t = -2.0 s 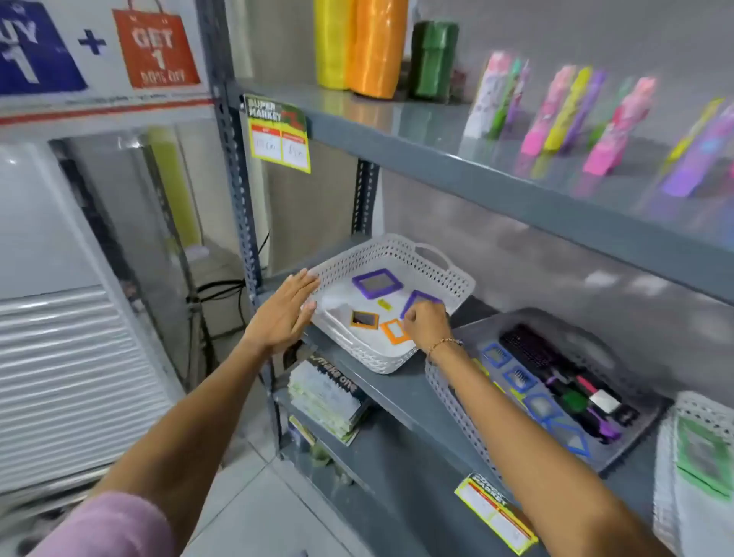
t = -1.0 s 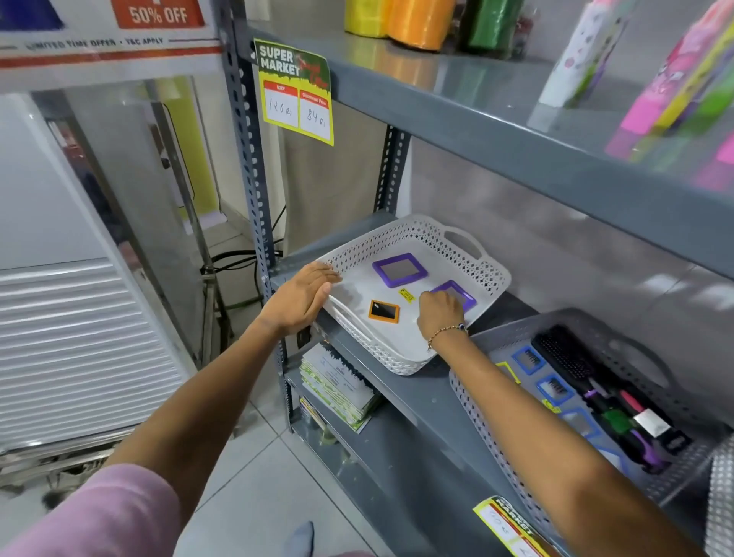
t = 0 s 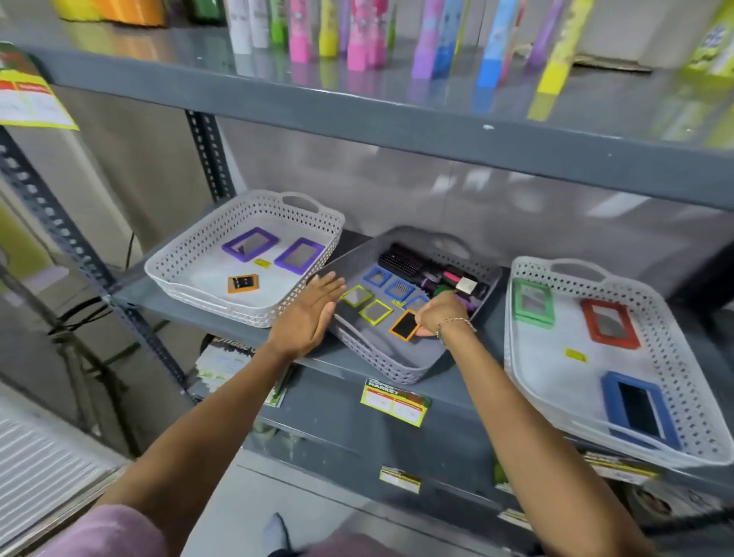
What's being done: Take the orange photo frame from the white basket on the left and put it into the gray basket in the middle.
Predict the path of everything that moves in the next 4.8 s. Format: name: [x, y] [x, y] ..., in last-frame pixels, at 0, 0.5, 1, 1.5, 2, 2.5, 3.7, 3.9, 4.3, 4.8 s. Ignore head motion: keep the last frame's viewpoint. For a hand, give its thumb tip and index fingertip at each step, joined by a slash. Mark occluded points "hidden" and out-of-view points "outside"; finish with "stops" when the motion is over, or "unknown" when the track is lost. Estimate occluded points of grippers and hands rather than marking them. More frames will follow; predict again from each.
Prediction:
small orange photo frame: [243, 283] [243, 283] [243, 283] [242, 282] [240, 282] [237, 281] [420, 325] [418, 346] stops
left hand: [333, 302]/[341, 289] [327, 298]/[332, 298] [325, 303]/[332, 301] [265, 262]/[278, 256] [163, 269]/[171, 273] [164, 272]/[177, 275] [330, 297]/[335, 299] [327, 295]/[332, 301] stops
right hand: [419, 318]/[420, 319] [409, 325]/[415, 319] [413, 324]/[418, 316] [326, 261]/[324, 258] [252, 278]/[247, 281] [243, 283]/[251, 284] [425, 323]/[432, 315] [427, 331]/[433, 321] [434, 328]/[436, 329] [437, 334]/[440, 327]

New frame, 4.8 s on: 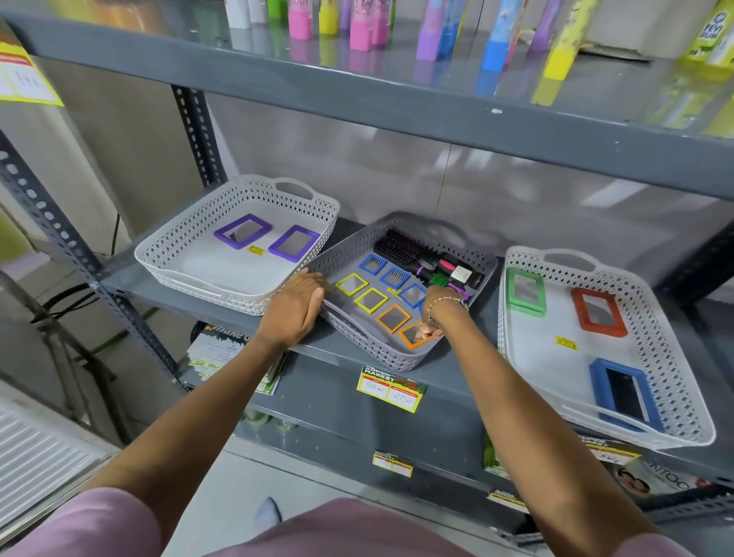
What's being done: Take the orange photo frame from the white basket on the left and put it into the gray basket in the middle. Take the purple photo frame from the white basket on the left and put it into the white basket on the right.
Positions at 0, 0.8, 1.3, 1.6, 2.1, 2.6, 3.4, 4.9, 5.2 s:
purple photo frame: [294, 242] [294, 242] [294, 242] [288, 243] [285, 245] [262, 226] [548, 289] [529, 359] [530, 360]
left hand: [320, 286]/[327, 292] [320, 267]/[328, 261] [169, 247]/[176, 244] [158, 254]/[167, 253] [156, 257]/[170, 263] [161, 241]/[174, 241] [416, 350]/[420, 331] [413, 349]/[415, 344] [414, 350]/[415, 345]
right hand: [432, 322]/[435, 316] [410, 277]/[406, 279] [293, 233]/[293, 235] [286, 242]/[292, 234] [296, 242]/[306, 229] [274, 222]/[273, 220] [574, 281]/[565, 282] [537, 357]/[554, 363] [539, 351]/[553, 363]

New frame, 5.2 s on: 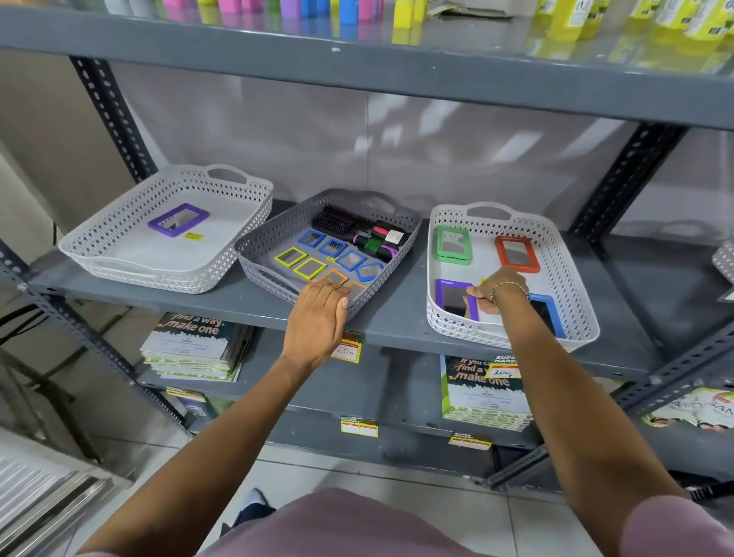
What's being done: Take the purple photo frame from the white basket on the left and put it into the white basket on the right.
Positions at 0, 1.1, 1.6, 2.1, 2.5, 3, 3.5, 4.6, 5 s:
purple photo frame: [178, 219] [178, 219] [179, 218] [190, 202] [295, 207] [454, 248] [458, 297] stops
left hand: [341, 298]/[346, 296] [85, 246]/[101, 251] [83, 247]/[104, 252] [83, 244]/[103, 246] [220, 263]/[231, 256] [345, 305]/[350, 290] [341, 301]/[349, 292] stops
right hand: [462, 291]/[475, 299] [199, 219]/[201, 223] [172, 224]/[209, 212] [189, 213]/[205, 203] [303, 212]/[319, 198] [462, 257]/[471, 245] [471, 297]/[481, 292] [469, 301]/[487, 298] [472, 281]/[486, 290]

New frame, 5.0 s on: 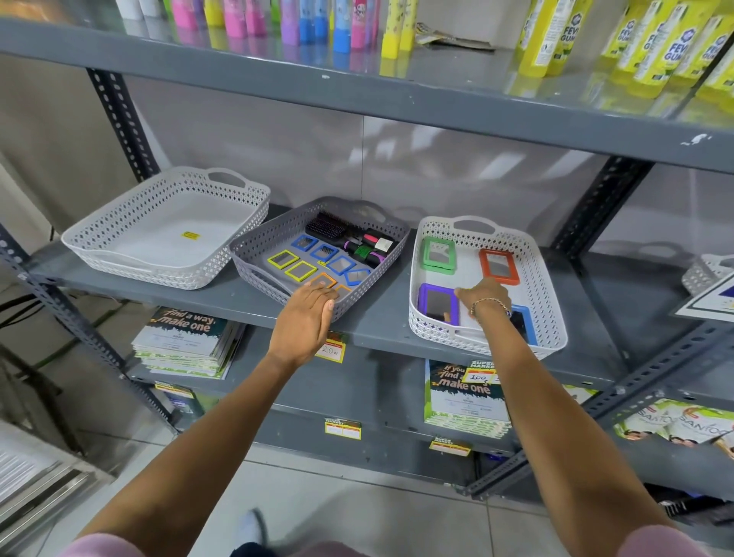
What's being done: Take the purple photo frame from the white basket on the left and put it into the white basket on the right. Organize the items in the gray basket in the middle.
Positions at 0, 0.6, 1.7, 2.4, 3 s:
left hand: [332, 300]/[336, 297] [247, 263]/[252, 261] [244, 259]/[252, 263] [230, 252]/[240, 256] [242, 256]/[262, 250]
right hand: [453, 290]/[465, 299] [373, 266]/[362, 269] [360, 275]/[366, 266] [377, 286]/[382, 279] [371, 280]/[384, 276]

